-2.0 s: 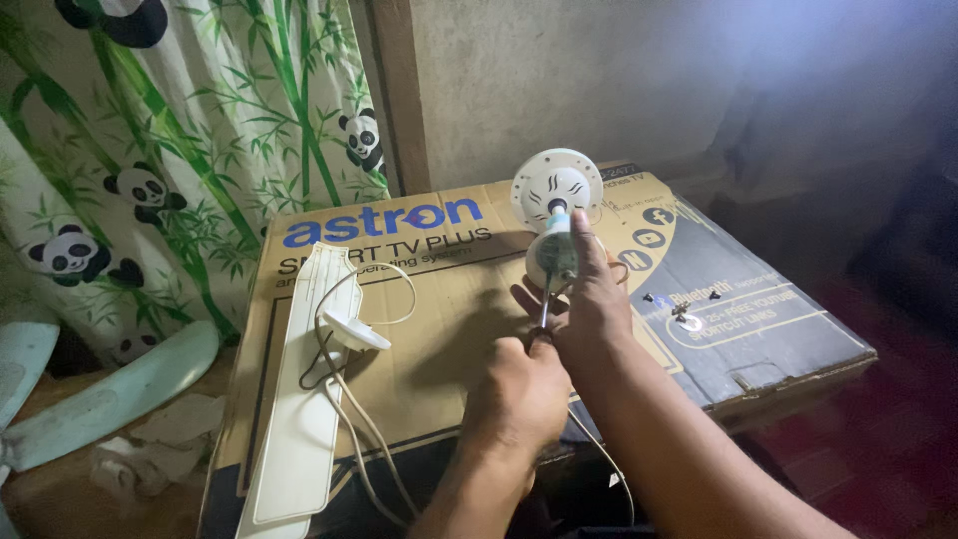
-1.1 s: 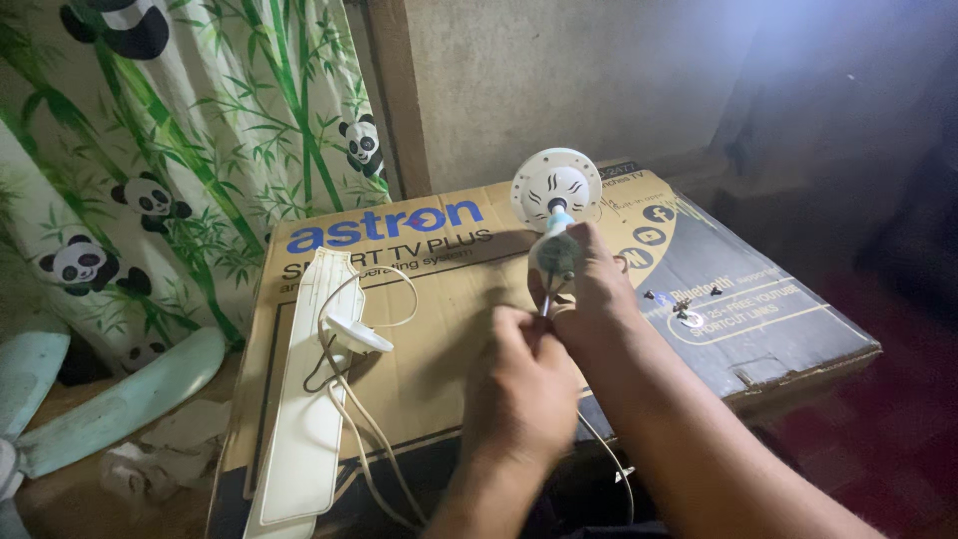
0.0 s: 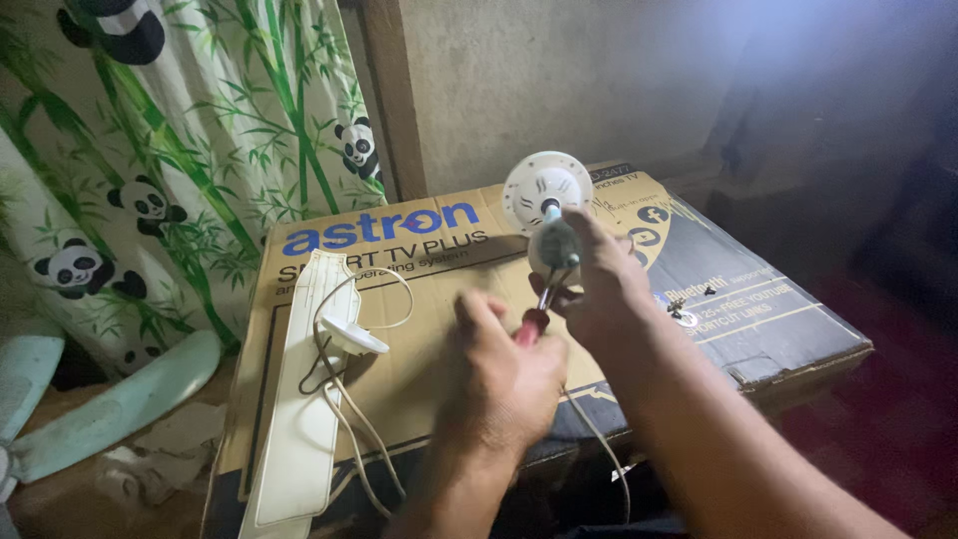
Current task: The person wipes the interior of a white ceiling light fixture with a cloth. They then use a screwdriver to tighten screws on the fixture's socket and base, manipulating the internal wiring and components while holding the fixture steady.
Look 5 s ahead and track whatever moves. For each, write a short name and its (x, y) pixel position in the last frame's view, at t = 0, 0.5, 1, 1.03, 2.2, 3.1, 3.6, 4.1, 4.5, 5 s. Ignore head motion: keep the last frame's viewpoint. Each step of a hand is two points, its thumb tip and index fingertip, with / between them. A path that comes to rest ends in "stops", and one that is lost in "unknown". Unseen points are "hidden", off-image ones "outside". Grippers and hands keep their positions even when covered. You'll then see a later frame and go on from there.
white ceiling fixture with cup and cord: (551, 217) (568, 201) (587, 244) (586, 244) (583, 214) (607, 185) (579, 206) (584, 210) (583, 210) (580, 220)
red and black screwdriver: (533, 322) (553, 142) outside outside outside (554, 125) (532, 254) (538, 281) (547, 283) (564, 334)
left hand: (549, 321)/(501, 298) (549, 58)/outside outside outside outside (595, 103)/(540, 90) (554, 277)/(506, 255) (538, 275)/(507, 309) (547, 282)/(542, 325) (553, 288)/(587, 302)
right hand: (573, 212)/(585, 231) (593, 135)/(593, 150) (600, 124)/(569, 157) (602, 122)/(569, 152) (584, 212)/(593, 152) (600, 193)/(611, 147) (585, 227)/(601, 162) (655, 153)/(600, 168) (611, 190)/(615, 166) (603, 214)/(607, 181)

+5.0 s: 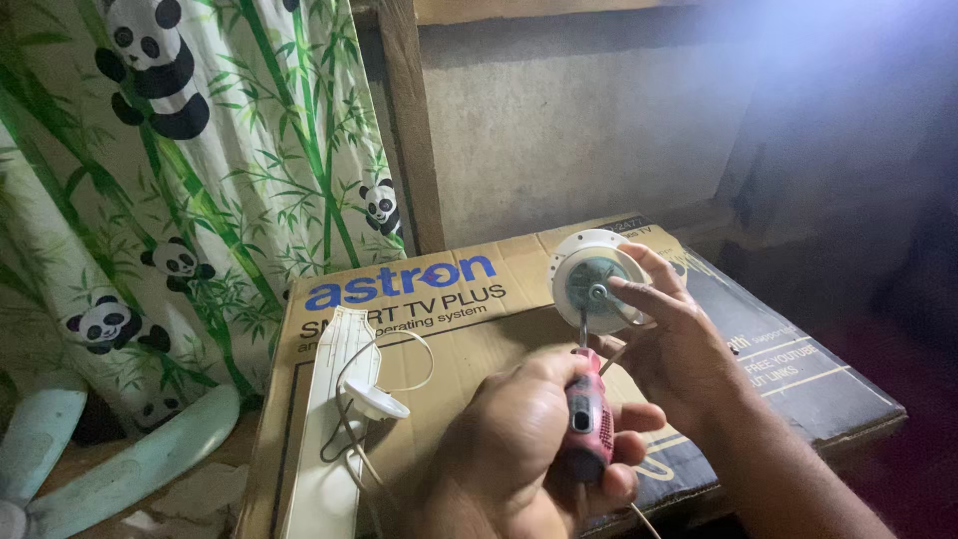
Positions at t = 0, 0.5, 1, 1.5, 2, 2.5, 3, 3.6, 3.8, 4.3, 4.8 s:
white ceiling fixture with cup and cord: (596, 283) (596, 290) (598, 295) (599, 294) (600, 292) (602, 290) (603, 288) (605, 286) (605, 286) (603, 284) (618, 277)
red and black screwdriver: (585, 401) (584, 417) (593, 450) (582, 433) (587, 428) (587, 422) (589, 428) (593, 427) (597, 419) (602, 404) (596, 418)
left hand: (572, 355)/(607, 368) (584, 371)/(612, 407) (603, 380)/(611, 423) (599, 370)/(605, 390) (579, 356)/(599, 396) (589, 371)/(610, 397) (598, 358)/(616, 393) (603, 365)/(612, 387) (593, 365)/(615, 384) (583, 336)/(624, 377) (597, 343)/(608, 384)
right hand: (619, 281)/(620, 245) (624, 289)/(611, 257) (622, 306)/(612, 270) (652, 278)/(618, 265) (657, 273)/(621, 266) (661, 269)/(622, 262) (662, 270)/(619, 264) (664, 263)/(622, 256) (663, 266)/(624, 258) (659, 248)/(622, 251) (682, 242)/(637, 238)

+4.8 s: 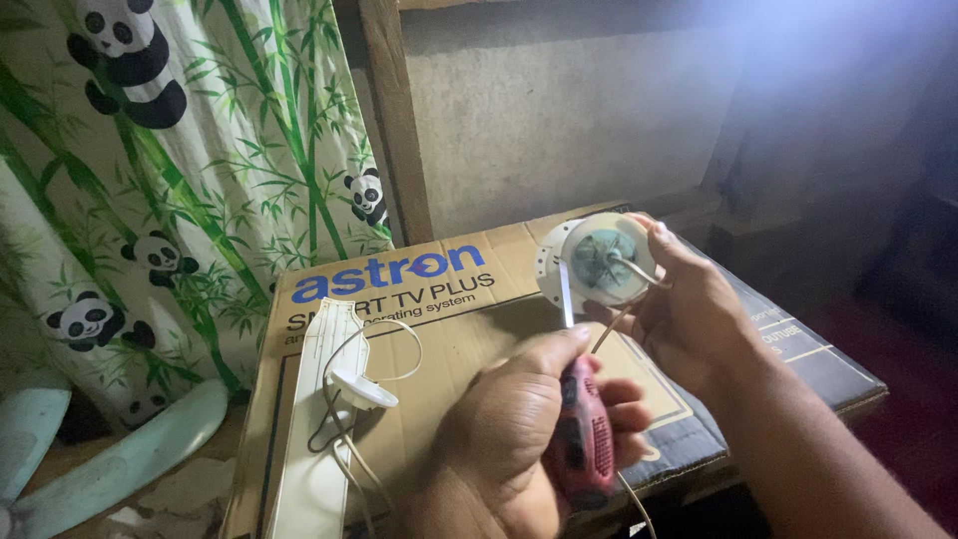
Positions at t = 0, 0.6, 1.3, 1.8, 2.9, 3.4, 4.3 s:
white ceiling fixture with cup and cord: (602, 262) (589, 267) (584, 258) (582, 258) (596, 263) stops
red and black screwdriver: (579, 401) (500, 317) (466, 237) (496, 223) (517, 218) (505, 216) (519, 219)
left hand: (580, 327)/(592, 367) (519, 327)/(493, 314) (506, 229)/(484, 224) (533, 220)/(505, 221) (567, 212)/(526, 186) (561, 203)/(512, 180) (570, 209)/(524, 184)
right hand: (664, 226)/(620, 223) (644, 188)/(602, 217) (653, 140)/(590, 204) (596, 229)/(589, 201) (594, 267)/(630, 194) (594, 268)/(624, 197) (590, 278)/(619, 197)

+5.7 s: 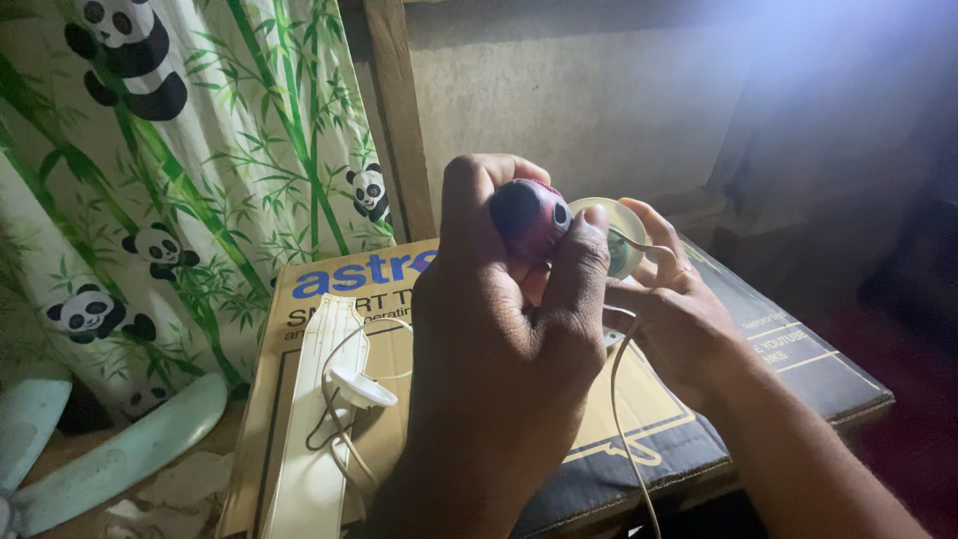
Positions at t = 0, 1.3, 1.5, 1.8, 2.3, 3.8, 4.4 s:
red and black screwdriver: (536, 225) (523, 232) (522, 232) (522, 232) (530, 206) (527, 141) (525, 141)
left hand: (591, 220)/(544, 194) (579, 228)/(535, 206) (576, 227)/(541, 206) (574, 225)/(539, 211) (612, 176)/(516, 152) (573, 121)/(541, 68) (568, 130)/(541, 87)

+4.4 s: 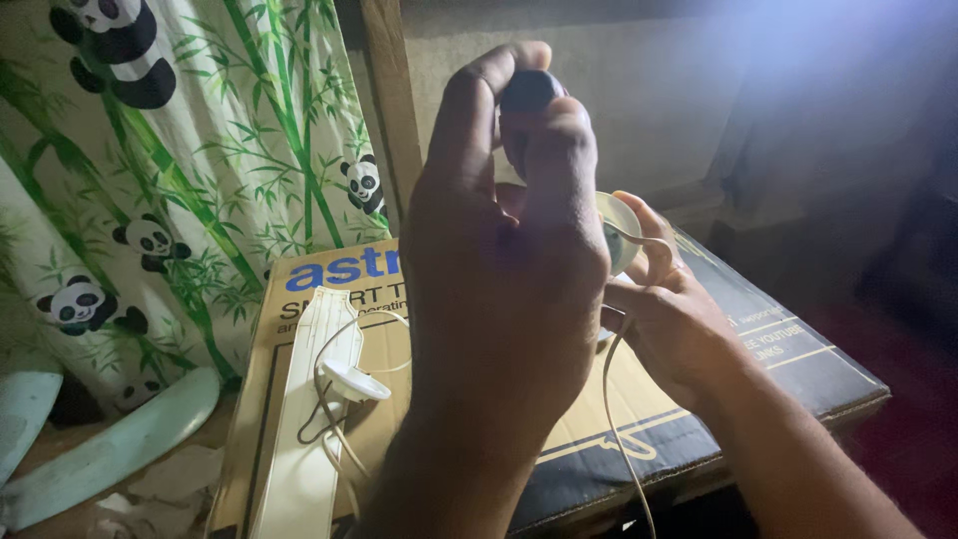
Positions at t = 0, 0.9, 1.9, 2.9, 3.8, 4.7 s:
red and black screwdriver: (525, 127) (512, 142) (543, 138) (545, 133) (549, 132) (550, 122)
left hand: (571, 115)/(542, 70) (580, 108)/(495, 95) (621, 114)/(532, 66) (592, 116)/(547, 87) (603, 123)/(529, 103) (581, 111)/(564, 68)

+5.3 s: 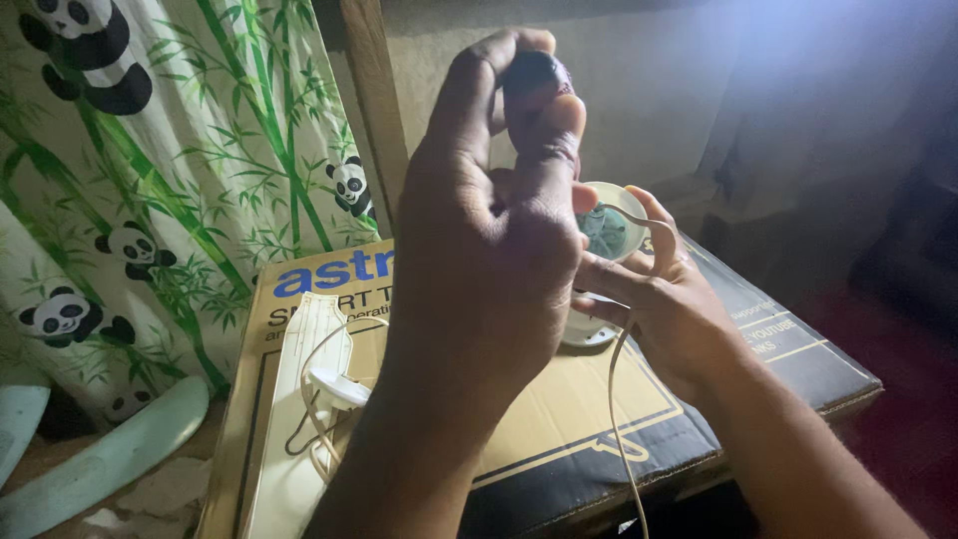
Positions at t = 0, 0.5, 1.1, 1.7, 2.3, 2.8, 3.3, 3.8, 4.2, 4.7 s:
white ceiling fixture with cup and cord: (602, 258) (601, 257) (599, 261) (589, 252) (593, 267) (569, 254) (587, 257) (585, 275) (589, 271) (586, 283)
red and black screwdriver: (534, 108) (525, 122) (528, 117) (511, 145) (573, 238) (541, 216) (543, 192) (541, 177) (548, 234) (543, 228)
left hand: (556, 127)/(539, 65) (572, 94)/(539, 38) (571, 112)/(519, 87) (552, 155)/(523, 110) (618, 226)/(593, 225) (580, 204)/(553, 204) (581, 186)/(546, 179) (581, 173)/(551, 168) (582, 155)/(562, 142) (569, 162)/(550, 131)
right hand: (589, 262)/(632, 192) (589, 264)/(630, 194) (577, 272)/(615, 191) (611, 190)/(646, 176) (591, 245)/(573, 190) (563, 207)/(535, 193) (579, 189)/(566, 202) (603, 208)/(590, 215) (656, 174)/(604, 204) (630, 161)/(613, 167)

